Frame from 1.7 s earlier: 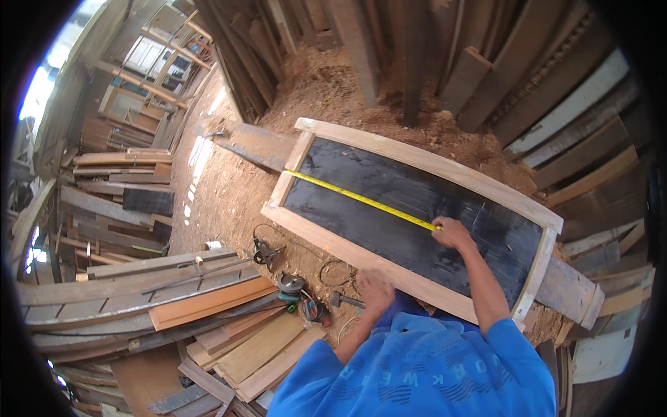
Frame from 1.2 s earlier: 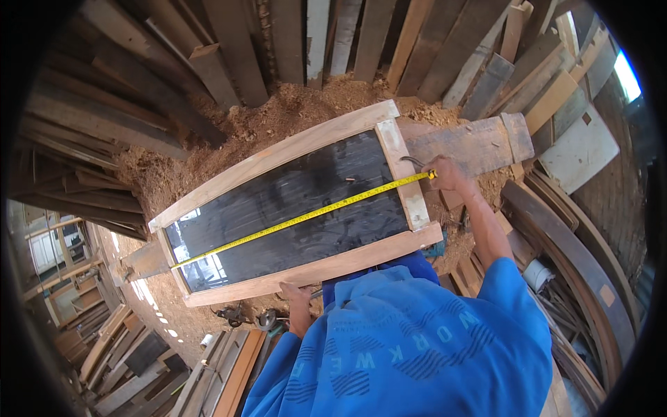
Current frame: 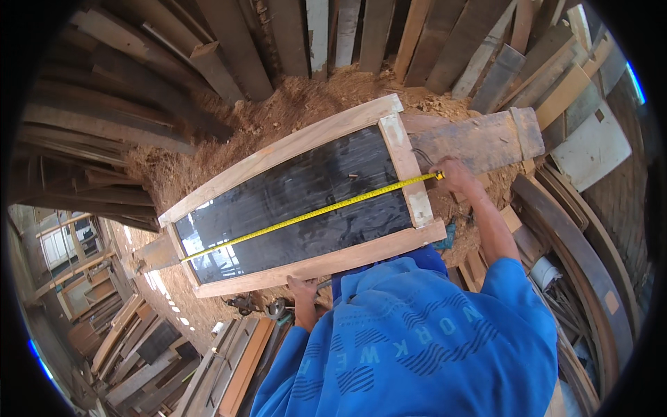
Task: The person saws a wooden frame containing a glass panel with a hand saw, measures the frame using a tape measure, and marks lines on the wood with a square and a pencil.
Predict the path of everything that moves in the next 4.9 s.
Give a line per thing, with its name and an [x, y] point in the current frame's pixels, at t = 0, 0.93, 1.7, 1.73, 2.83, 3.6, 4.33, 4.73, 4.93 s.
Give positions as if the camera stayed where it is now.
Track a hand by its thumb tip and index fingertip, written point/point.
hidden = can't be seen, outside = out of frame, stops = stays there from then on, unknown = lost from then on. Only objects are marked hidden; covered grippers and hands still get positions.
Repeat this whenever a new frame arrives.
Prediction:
yellow tape measure: [440, 176] [433, 187] [454, 213] [456, 214] [394, 294] [387, 298] [388, 298] [386, 293] [397, 290]
left hand: [285, 276]/[296, 266] [286, 275]/[297, 267] [269, 238]/[256, 238] [273, 232]/[258, 230] [322, 201]/[315, 185] [360, 220]/[348, 200] [355, 217]/[343, 197] [355, 217]/[343, 197] unknown
right hand: [442, 182]/[433, 172] [437, 192]/[426, 186] [456, 210]/[457, 200] [459, 210]/[460, 200] [407, 297]/[401, 299] [405, 302]/[406, 300] [408, 302]/[408, 302] [406, 297]/[413, 296] [407, 304]/[414, 302]

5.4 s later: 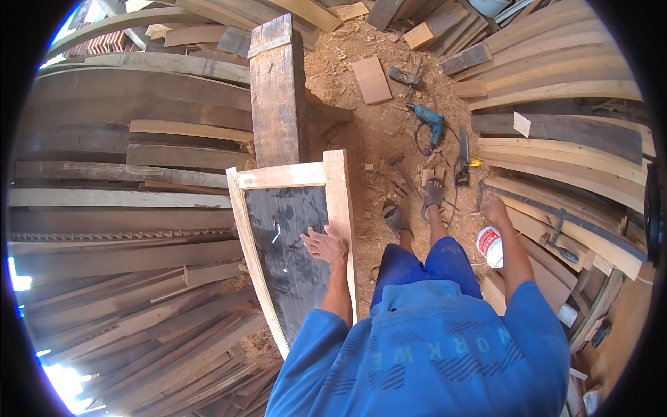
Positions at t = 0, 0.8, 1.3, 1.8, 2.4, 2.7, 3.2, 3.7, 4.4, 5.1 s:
yellow tape measure: [475, 163] [408, 163] stops
hand saw with black handle: [463, 160] [463, 160] [463, 160] [463, 160] [463, 159] [472, 178] [486, 156] stops
dark pencil: hidden [450, 237] [448, 203] [459, 197] [468, 182] [482, 208] [501, 213] [446, 245] [449, 229] hidden
left hand: [327, 226]/[308, 230] [323, 230]/[305, 233] [402, 267]/[396, 257] [396, 259]/[391, 251] [398, 254]/[393, 246] [402, 253]/[396, 247] [402, 254]/[397, 249] [404, 255]/[402, 250] [396, 263]/[393, 257] [406, 261]/[402, 256]
right hand: [482, 205]/[482, 201] [453, 245]/[453, 240] [451, 213]/[452, 212] [456, 205]/[460, 202] [464, 184]/[470, 186] [481, 197]/[477, 198] [509, 201]/[502, 202] [446, 249]/[447, 249] [445, 231]/[448, 234] [450, 254]/[449, 248]

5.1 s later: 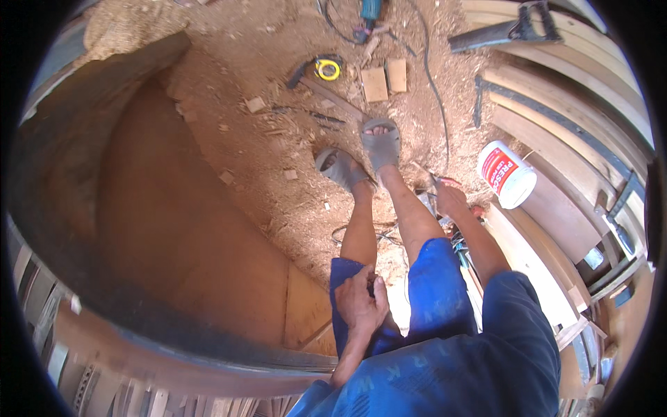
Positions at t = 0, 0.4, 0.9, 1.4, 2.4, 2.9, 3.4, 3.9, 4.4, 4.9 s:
metal try square: [431, 195] [506, 167] hidden [135, 268] [109, 274] [86, 217] [63, 233] [143, 267] [124, 281] [111, 276]
dark pencil: hidden hidden hidden hidden hidden [135, 282] [106, 348] hidden hidden hidden
left hand: [379, 280]/[370, 268] [401, 298]/[389, 275] [274, 393]/[189, 393] [250, 343]/[146, 322] [192, 346]/[108, 325] [185, 335]/[147, 327] [184, 339]/[185, 335] [250, 365]/[141, 348] [210, 335]/[120, 328] [186, 330]/[109, 314]
right hand: [444, 201]/[440, 188] [498, 189]/[501, 186] outside [193, 319]/[198, 295] [160, 318]/[154, 293] [147, 300]/[154, 270] [128, 347]/[126, 305] [189, 315]/[186, 280] [164, 321]/[164, 295] [155, 328]/[144, 293]

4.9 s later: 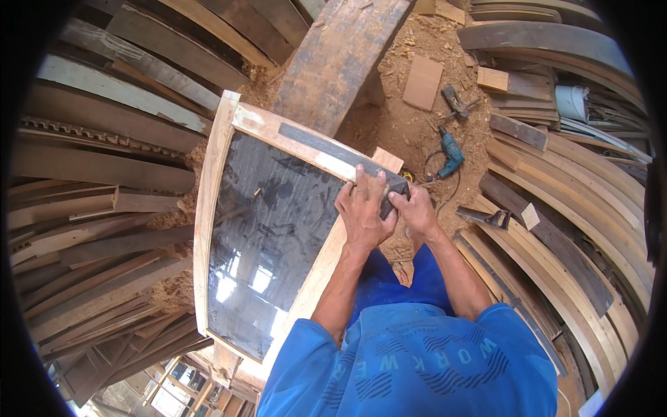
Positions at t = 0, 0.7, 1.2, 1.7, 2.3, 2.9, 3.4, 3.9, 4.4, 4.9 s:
metal try square: [352, 158] [352, 158] [351, 157] [351, 156] [352, 157] [352, 157] [353, 158] [352, 154] [377, 142] [253, 129]
dark pencil: hidden hidden [434, 171] [443, 175] [411, 153] [431, 162] [415, 196] [411, 193] [400, 220] [317, 140]
right hand: [393, 196]/[386, 185] [393, 196]/[386, 187] [435, 183]/[432, 161] [426, 174]/[414, 169] [400, 159]/[396, 155] [424, 160]/[411, 152] [395, 191]/[389, 193] [391, 187]/[386, 183] [371, 195]/[370, 179] [314, 144]/[309, 120]

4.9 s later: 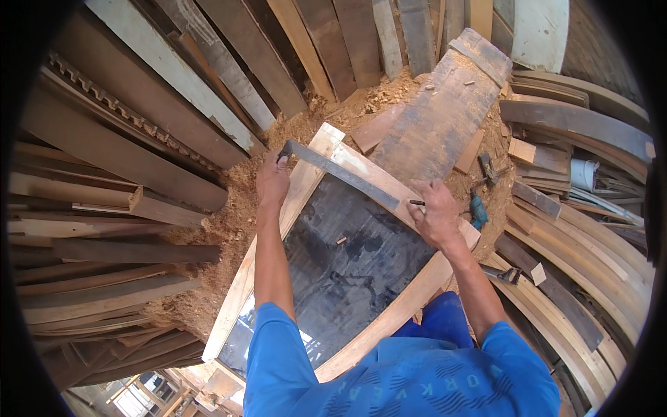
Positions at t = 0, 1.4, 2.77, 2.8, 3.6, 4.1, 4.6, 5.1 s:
metal try square: [331, 168] [348, 155] [345, 155] [344, 155] [348, 158] [350, 157] [351, 157] [356, 223]
dark pencil: [419, 203] [406, 186] [375, 141] [372, 141] [344, 127] [397, 157] [404, 197] [438, 280]
left hand: [284, 158]/[279, 148] [328, 171]/[330, 145] [327, 173]/[327, 148] [327, 173]/[327, 148] [329, 173]/[330, 149] [326, 172]/[328, 147] [317, 170]/[320, 143] [346, 255]/[344, 238]
right hand: [415, 206]/[415, 183] [405, 190]/[403, 175] [369, 141]/[367, 133] [364, 141]/[362, 133] [345, 129]/[339, 123] [403, 162]/[403, 157] [410, 204]/[410, 189] [423, 284]/[429, 262]

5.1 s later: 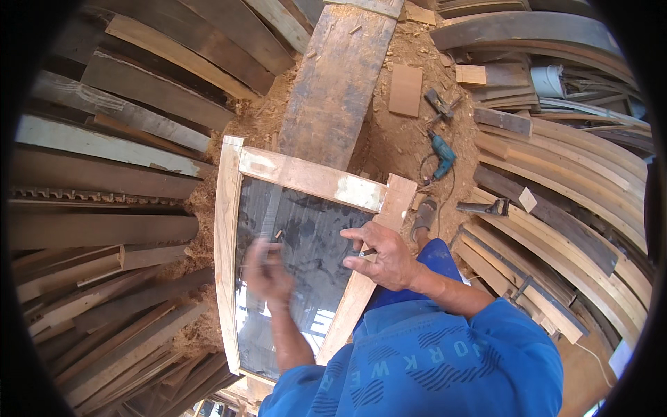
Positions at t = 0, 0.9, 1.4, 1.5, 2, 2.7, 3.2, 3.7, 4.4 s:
metal try square: [269, 221] [359, 201] [358, 193] stops
dark pencil: [367, 252] [412, 215] [413, 210] stops
left hand: [271, 252]/[261, 240] [401, 240]/[383, 213] [404, 231]/[391, 202] [404, 229]/[392, 200] stops
right hand: [351, 260]/[350, 236] [399, 222]/[401, 213] [402, 218]/[403, 215] [402, 216]/[403, 213] stops

